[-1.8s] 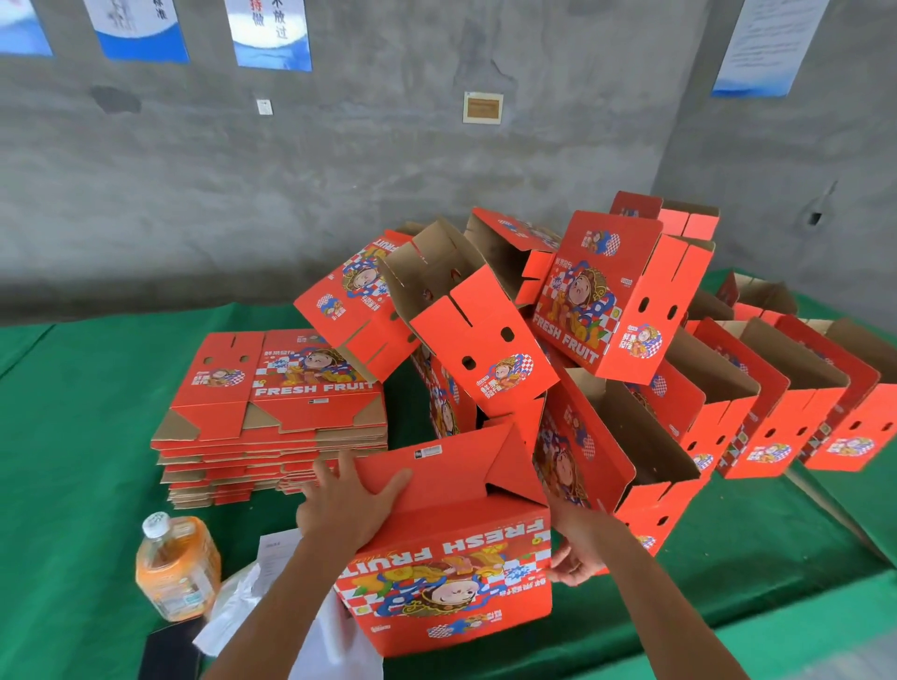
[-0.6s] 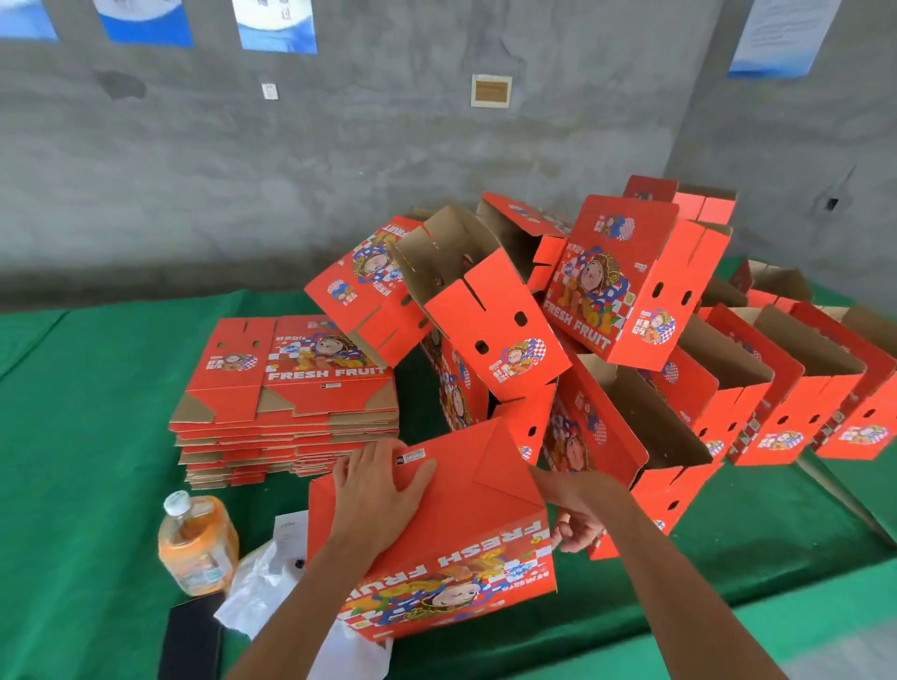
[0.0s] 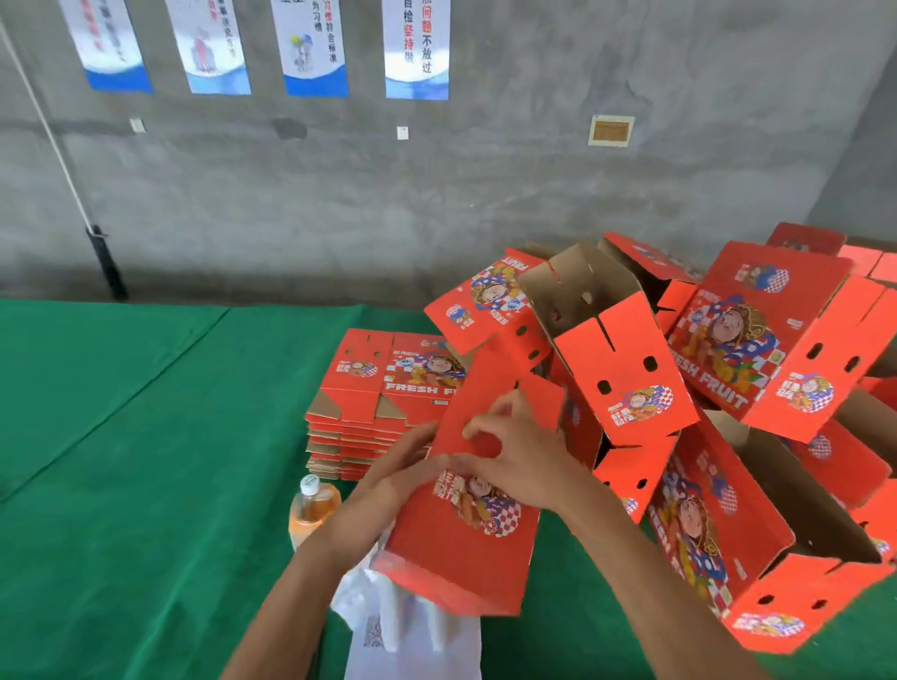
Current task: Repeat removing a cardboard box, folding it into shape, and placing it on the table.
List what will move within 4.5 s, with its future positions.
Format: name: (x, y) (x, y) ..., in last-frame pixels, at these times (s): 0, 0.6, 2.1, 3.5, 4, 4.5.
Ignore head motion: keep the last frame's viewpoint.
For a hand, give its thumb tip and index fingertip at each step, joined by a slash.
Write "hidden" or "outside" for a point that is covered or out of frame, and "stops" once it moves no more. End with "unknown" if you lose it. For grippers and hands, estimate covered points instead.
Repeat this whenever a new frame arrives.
red cardboard fruit box: (469, 484) (456, 470) outside outside outside outside
red cardboard fruit box: (392, 376) (392, 376) (392, 376) (392, 376) (392, 376) (410, 386)
left hand: (449, 453)/(453, 423) (411, 439)/(428, 432) outside (888, 386)/(875, 367) (522, 306)/(510, 279) (366, 409)/(319, 387)
right hand: (442, 461)/(463, 441) (458, 456)/(461, 437) outside outside (589, 324)/(595, 304) (469, 416)/(484, 419)

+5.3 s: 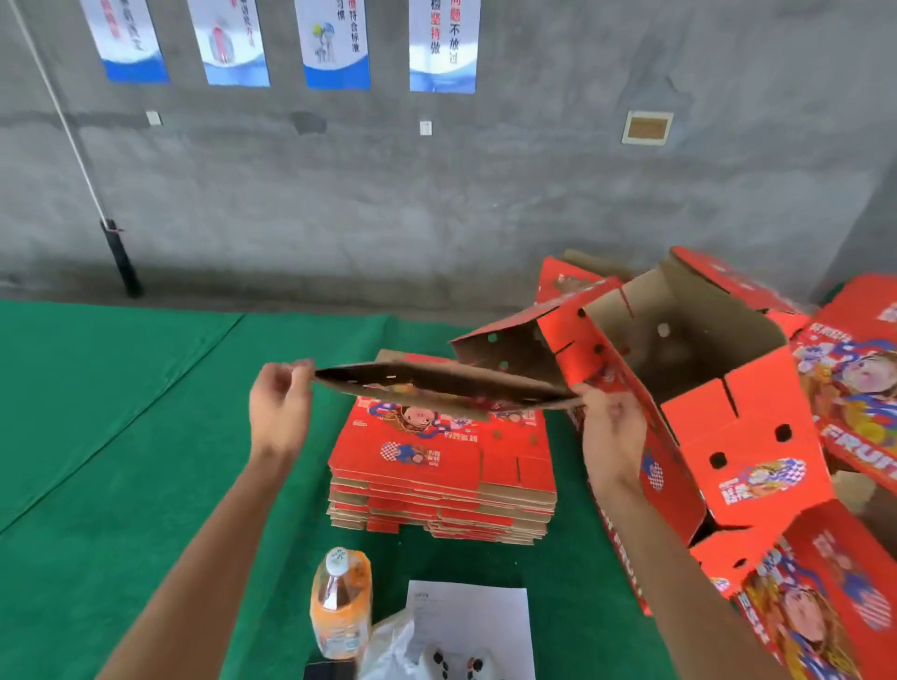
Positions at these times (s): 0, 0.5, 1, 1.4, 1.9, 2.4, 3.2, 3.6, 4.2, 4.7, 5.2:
red cardboard fruit box: (446, 386) outside outside outside outside outside outside outside outside outside outside
left hand: (309, 363)/(307, 383) (398, 355)/(416, 368) (625, 559)/(646, 543) (657, 609)/(617, 598) (689, 620)/(692, 545) (709, 635)/(741, 590) (703, 644)/(686, 635) (688, 624)/(648, 592) (666, 604)/(614, 545) (594, 557)/(572, 545) (447, 607)/(473, 594)
right hand: (584, 389)/(587, 407) (721, 400)/(706, 392) outside outside outside/(888, 592) (869, 638)/(849, 585) (858, 571)/(808, 563) (782, 654)/(783, 604) (815, 625)/(801, 624) (826, 676)/outside (757, 612)/(714, 611)

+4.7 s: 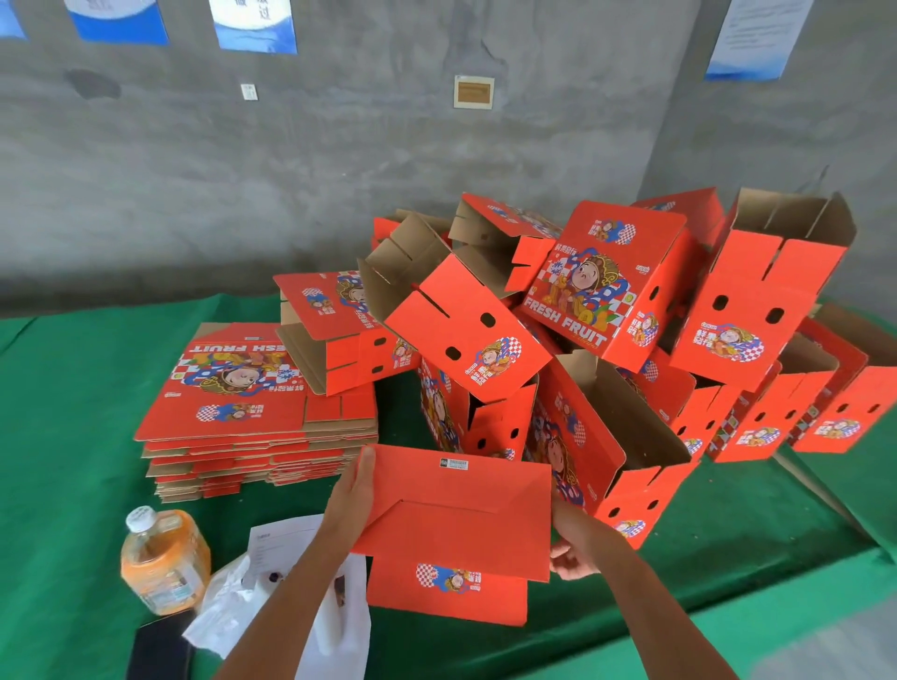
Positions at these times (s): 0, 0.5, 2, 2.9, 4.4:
red cardboard fruit box: (453, 522) (366, 543) (756, 160) (816, 487) (692, 447)
left hand: (366, 442)/(367, 444) (231, 511)/(266, 499) (587, 239)/(579, 226) (754, 445)/(758, 433) (330, 358)/(311, 345)
right hand: (541, 481)/(538, 535) (466, 442)/(455, 455) (682, 326)/(695, 258) (741, 550)/(758, 488) (393, 349)/(399, 338)

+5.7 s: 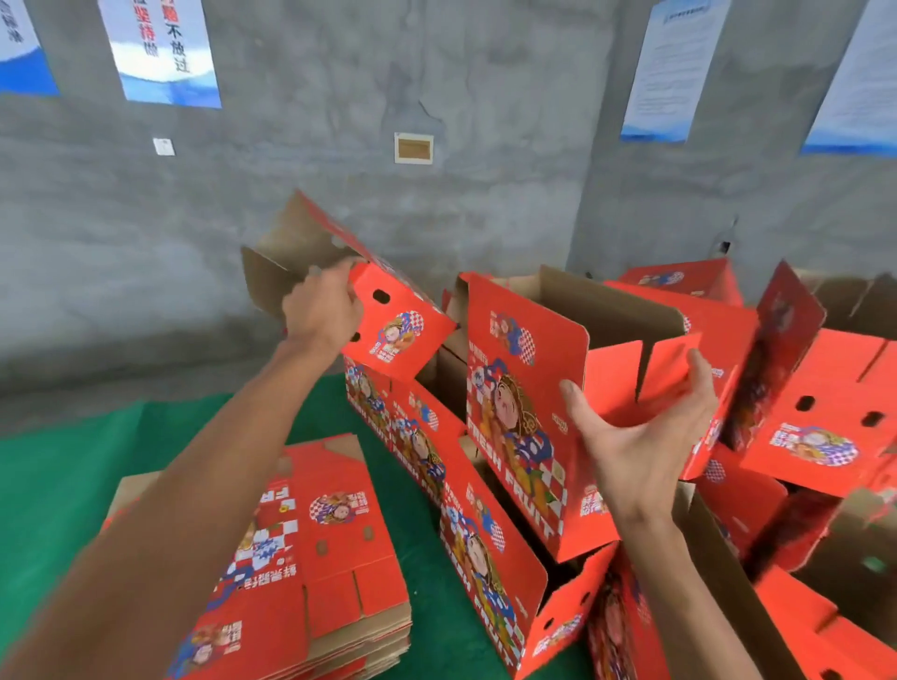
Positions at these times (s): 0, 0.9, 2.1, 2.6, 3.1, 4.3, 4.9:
red cardboard fruit box: (280, 561) (280, 561) (280, 561) (280, 561) (280, 561) (280, 561) (238, 571)
red cardboard fruit box: (357, 292) (443, 310) (443, 310) (451, 328) (439, 332) (447, 309) (447, 309)
red cardboard fruit box: (575, 407) (579, 416) (581, 451) (585, 446) (590, 441) (580, 405) (580, 405)
left hand: (343, 292)/(357, 261) (488, 296)/(496, 299) (482, 319)/(488, 323) (479, 320)/(478, 309) (489, 304)/(491, 309) (343, 452)/(316, 434) (118, 642)/(60, 672)
right hand: (569, 385)/(689, 356) (587, 419)/(705, 391) (617, 442)/(732, 413) (645, 413)/(742, 398) (645, 401)/(739, 396) (383, 492)/(388, 489) (352, 539)/(391, 546)

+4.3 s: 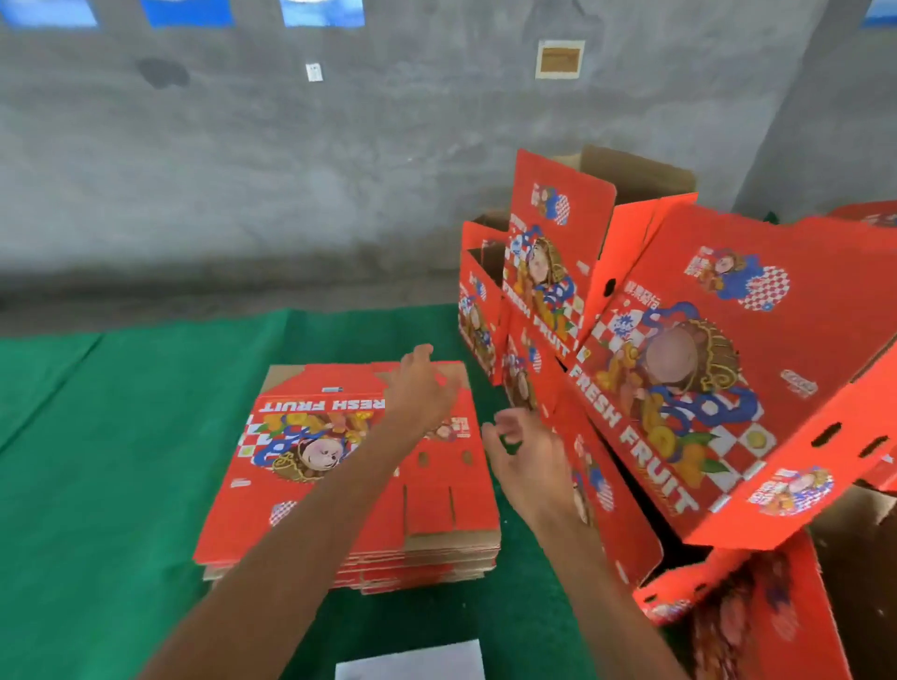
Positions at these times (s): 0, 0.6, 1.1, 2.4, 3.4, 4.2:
red cardboard fruit box: (357, 456) (345, 463) (367, 476) outside outside outside
left hand: (454, 374)/(430, 352) (266, 489)/(229, 498) (221, 470)/(226, 499) outside outside outside
right hand: (490, 420)/(495, 418) (454, 457)/(489, 473) (575, 489)/(560, 489) outside outside outside

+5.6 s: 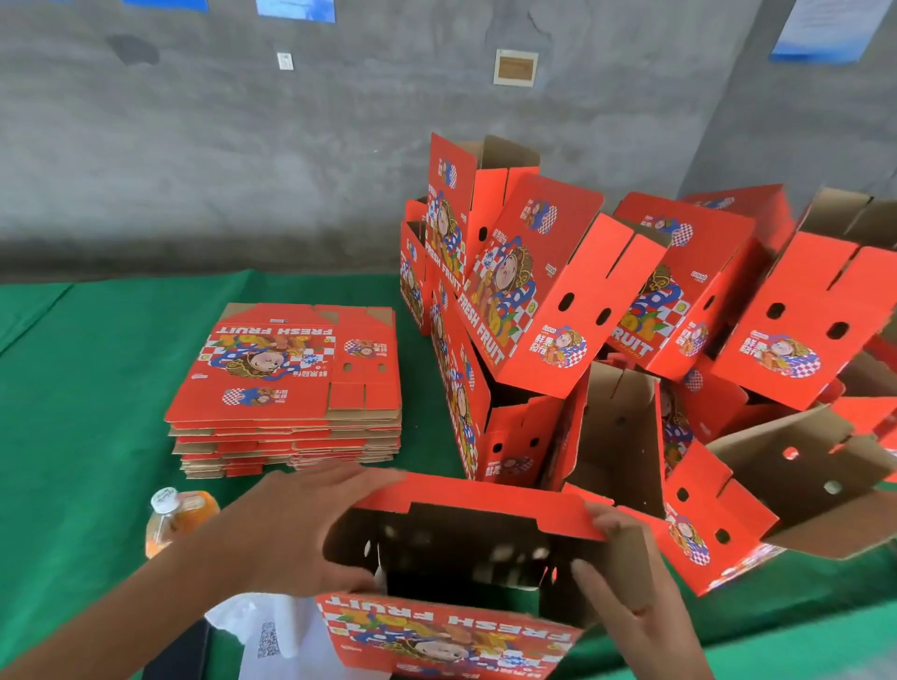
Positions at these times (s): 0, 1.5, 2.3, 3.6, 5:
red cardboard fruit box: (460, 575) (451, 572) (460, 565) (393, 371) (738, 402)
left hand: (388, 589)/(413, 473) (408, 504)/(424, 479) (435, 489)/(422, 441) (291, 384)/(300, 379) (669, 425)/(659, 361)
right hand: (568, 569)/(583, 528) (504, 572)/(500, 553) (529, 523)/(536, 484) (412, 452)/(422, 377) (668, 488)/(673, 437)

